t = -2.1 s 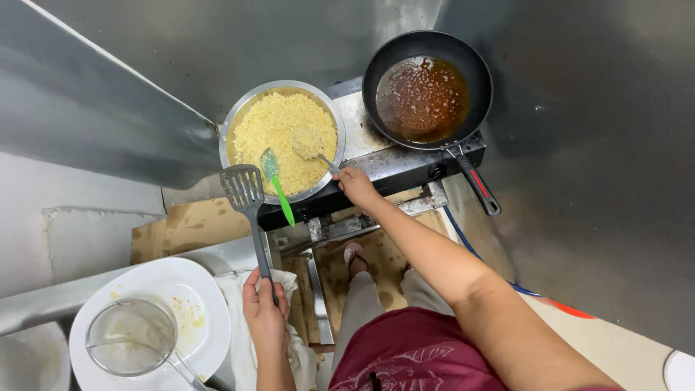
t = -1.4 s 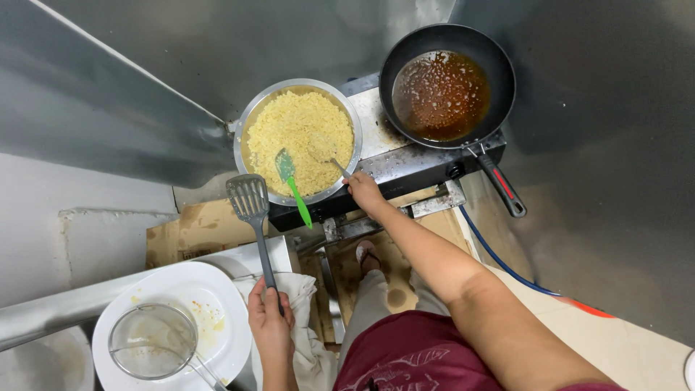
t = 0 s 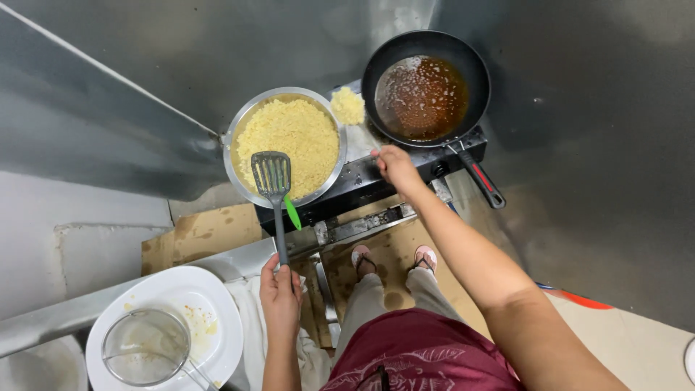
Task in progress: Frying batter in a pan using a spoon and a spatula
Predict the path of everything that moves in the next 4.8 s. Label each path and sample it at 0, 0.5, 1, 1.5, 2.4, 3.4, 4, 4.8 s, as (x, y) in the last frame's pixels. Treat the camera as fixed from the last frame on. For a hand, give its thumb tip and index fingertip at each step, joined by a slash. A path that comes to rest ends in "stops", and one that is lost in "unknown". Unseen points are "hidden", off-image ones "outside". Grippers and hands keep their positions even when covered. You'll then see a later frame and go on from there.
gray slotted spatula: (277, 203) (334, 168) (345, 177) (369, 149) (409, 122) (415, 94) (396, 123) (401, 124)
metal serving spoon: (359, 122) (439, 108) (439, 98) (452, 84) (527, 151) (535, 169) (508, 162) (514, 163)
left hand: (283, 268)/(281, 255) (331, 238)/(329, 223) (345, 241)/(342, 227) (358, 215)/(356, 196) (395, 148)/(395, 140) (402, 119)/(398, 117) (378, 151)/(377, 150) (383, 149)/(381, 146)
right hand: (381, 153)/(372, 153) (457, 126)/(447, 132) (466, 118)/(463, 114) (482, 98)/(482, 102) (553, 196)/(539, 189) (564, 219)/(549, 207) (538, 209)/(524, 200) (544, 212)/(529, 203)

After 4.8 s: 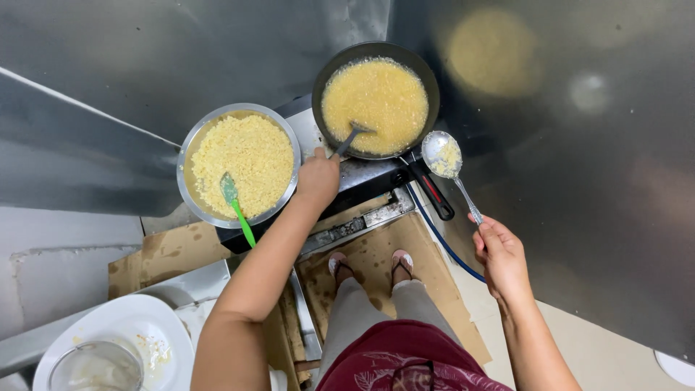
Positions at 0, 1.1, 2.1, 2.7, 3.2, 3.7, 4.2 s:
gray slotted spatula: (350, 138) (371, 114) (345, 138) (336, 135) (279, 140) (196, 180) (212, 173)
metal serving spoon: (454, 176) (461, 187) (422, 182) (392, 170) (333, 157) (291, 154) (277, 151)
left hand: (333, 164)/(333, 160) (357, 141)/(356, 141) (333, 189)/(332, 173) (330, 182)/(328, 169) (272, 196)/(274, 185) (213, 229)/(209, 219) (221, 217)/(219, 208)
right hand: (483, 224)/(470, 215) (489, 235)/(476, 226) (452, 226)/(441, 217) (419, 200)/(410, 200) (361, 175)/(356, 177) (309, 160)/(313, 161) (299, 159)/(299, 162)

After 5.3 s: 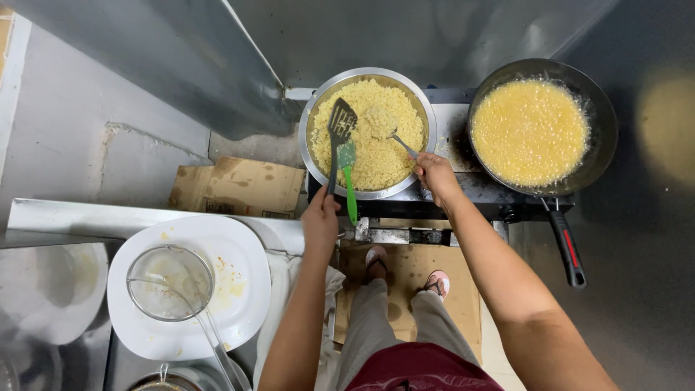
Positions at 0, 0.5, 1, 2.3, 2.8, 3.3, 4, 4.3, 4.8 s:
gray slotted spatula: (335, 146) (354, 160) (359, 161) (532, 166) (536, 167) (539, 164) (524, 158) (531, 138) (537, 127)
metal serving spoon: (391, 134) (389, 131) (391, 133) (569, 162) (572, 167) (585, 170) (617, 203) (624, 221) (632, 232)
left hand: (327, 199)/(326, 187) (333, 206)/(338, 195) (336, 204)/(340, 192) (499, 224)/(496, 204) (510, 219)/(507, 200) (508, 213)/(508, 197) (480, 192)/(490, 179) (496, 165)/(500, 156) (503, 154)/(509, 143)
right hand: (419, 156)/(413, 154) (418, 153)/(412, 152) (422, 158)/(415, 156) (579, 187)/(572, 189) (577, 197)/(574, 198) (594, 201)/(586, 201) (625, 248)/(610, 238) (634, 271)/(617, 259) (641, 284)/(626, 269)

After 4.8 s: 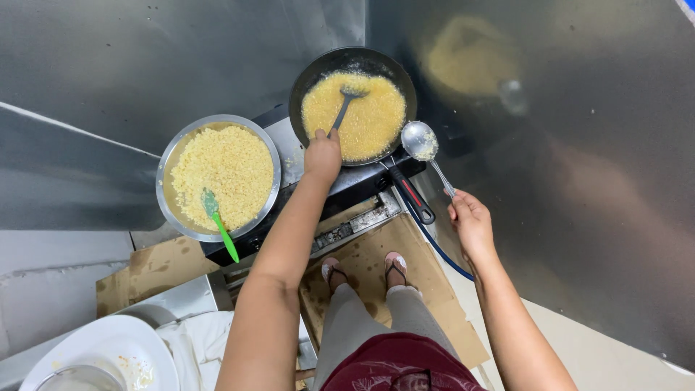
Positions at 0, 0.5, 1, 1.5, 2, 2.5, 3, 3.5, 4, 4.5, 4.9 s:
gray slotted spatula: (344, 106) (327, 144) (319, 161) (338, 125) (342, 106) (351, 141) (319, 161) (334, 139) (340, 99) (327, 117) (312, 144)
metal serving spoon: (431, 160) (419, 158) (420, 156) (430, 163) (432, 166) (422, 165) (416, 165) (422, 169) (428, 174) (425, 171) (410, 170)
left hand: (332, 140)/(333, 129) (312, 190)/(314, 173) (299, 193)/(302, 192) (319, 160)/(323, 149) (334, 142)/(334, 132) (333, 184)/(337, 168) (296, 188)/(302, 187) (315, 176)/(319, 165) (330, 135)/(331, 128) (314, 150)/(315, 144) (300, 181)/(300, 175)
right hand: (456, 197)/(445, 191) (443, 195)/(433, 188) (444, 195)/(434, 185) (454, 204)/(444, 195) (457, 207)/(446, 198) (448, 206)/(438, 197) (442, 205)/(433, 196) (448, 209)/(438, 200) (454, 215)/(444, 205) (451, 212)/(440, 203) (438, 208)/(429, 200)

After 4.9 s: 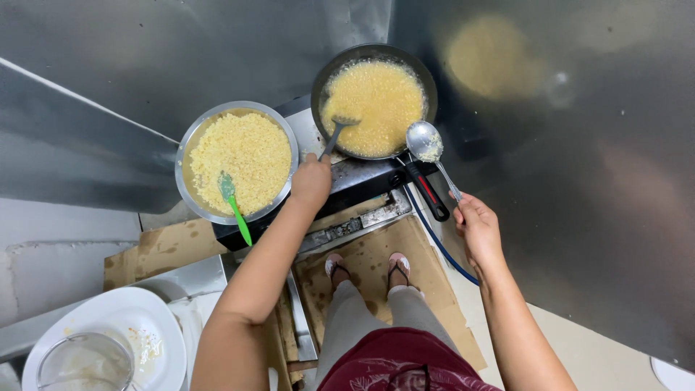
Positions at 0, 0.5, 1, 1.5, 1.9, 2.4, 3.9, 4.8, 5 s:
gray slotted spatula: (337, 131) (344, 153) (356, 112) (368, 119) (358, 144) (348, 113) (176, 178) (200, 170) (208, 170)
metal serving spoon: (435, 161) (437, 161) (449, 167) (448, 165) (435, 163) (432, 157) (294, 164) (264, 163) (265, 162)
left hand: (322, 167)/(323, 162) (326, 180)/(328, 179) (344, 141)/(343, 140) (353, 153)/(354, 148) (339, 181)/(341, 171) (329, 173)/(327, 152) (180, 212)/(181, 208) (203, 217)/(204, 210) (220, 226)/(214, 209)
right hand: (461, 200)/(451, 192) (462, 201)/(452, 191) (473, 209)/(462, 199) (472, 206)/(461, 197) (460, 203)/(450, 193) (456, 197)/(447, 187) (313, 166)/(318, 168) (282, 171)/(280, 173) (283, 167)/(281, 168)

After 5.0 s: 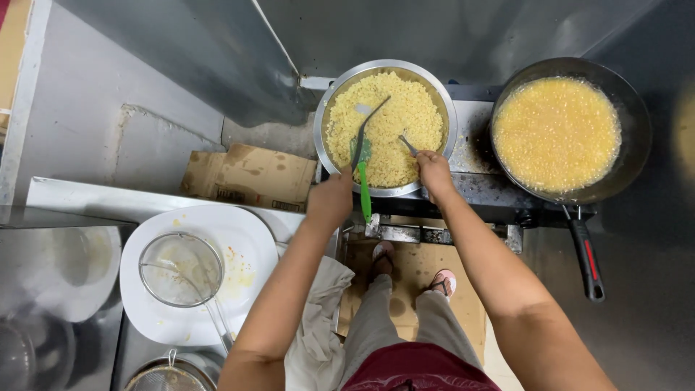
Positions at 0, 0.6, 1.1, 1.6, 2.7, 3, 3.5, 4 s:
gray slotted spatula: (362, 128) (362, 127) (345, 139) (372, 153) (560, 171) (573, 171) (567, 169) (553, 165)
metal serving spoon: (402, 138) (404, 134) (407, 124) (411, 128) (581, 163) (588, 158) (592, 167) (598, 175)
left hand: (347, 190)/(346, 170) (352, 187)/(345, 169) (327, 186)/(327, 179) (345, 194)/(349, 187) (518, 218)/(514, 200) (529, 223)/(528, 204) (527, 221)/(524, 202) (511, 219)/(510, 200)
right hand: (419, 152)/(414, 152) (428, 153)/(420, 153) (433, 148)/(425, 145) (438, 152)/(429, 150) (590, 184)/(583, 183) (594, 186)/(587, 185) (602, 197)/(593, 193) (611, 208)/(604, 200)

